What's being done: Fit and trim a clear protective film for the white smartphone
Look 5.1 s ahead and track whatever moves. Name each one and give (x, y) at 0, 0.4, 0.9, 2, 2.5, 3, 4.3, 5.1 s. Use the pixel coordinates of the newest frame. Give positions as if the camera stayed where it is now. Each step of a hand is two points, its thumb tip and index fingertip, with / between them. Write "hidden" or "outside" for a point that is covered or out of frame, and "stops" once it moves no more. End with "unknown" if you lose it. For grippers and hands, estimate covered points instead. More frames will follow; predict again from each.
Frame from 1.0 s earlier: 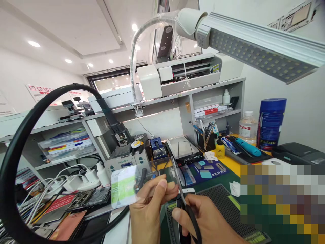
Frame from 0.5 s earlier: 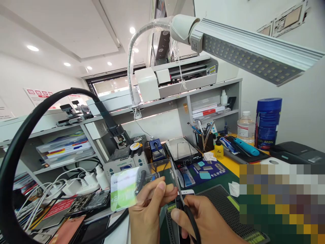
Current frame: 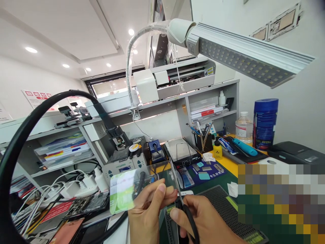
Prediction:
clear protective film with green and white label: (141, 187) (141, 187) (143, 188) (139, 185) (131, 177) (134, 172) (121, 176) (119, 176)
black-handled scissors: (181, 198) (181, 197) (182, 195) (189, 180) (216, 186) (234, 205) (226, 213) (226, 213)
left hand: (165, 184)/(163, 182) (165, 185)/(163, 182) (169, 185)/(165, 182) (164, 185)/(162, 183) (154, 191)/(152, 189) (153, 195)/(157, 191) (127, 184)/(132, 181) (123, 184)/(128, 183)
right hand: (170, 207)/(179, 221) (170, 207)/(178, 218) (169, 206)/(179, 215) (177, 185)/(187, 198) (207, 185)/(226, 188) (251, 224)/(245, 199) (168, 197)/(168, 191) (171, 194)/(170, 189)

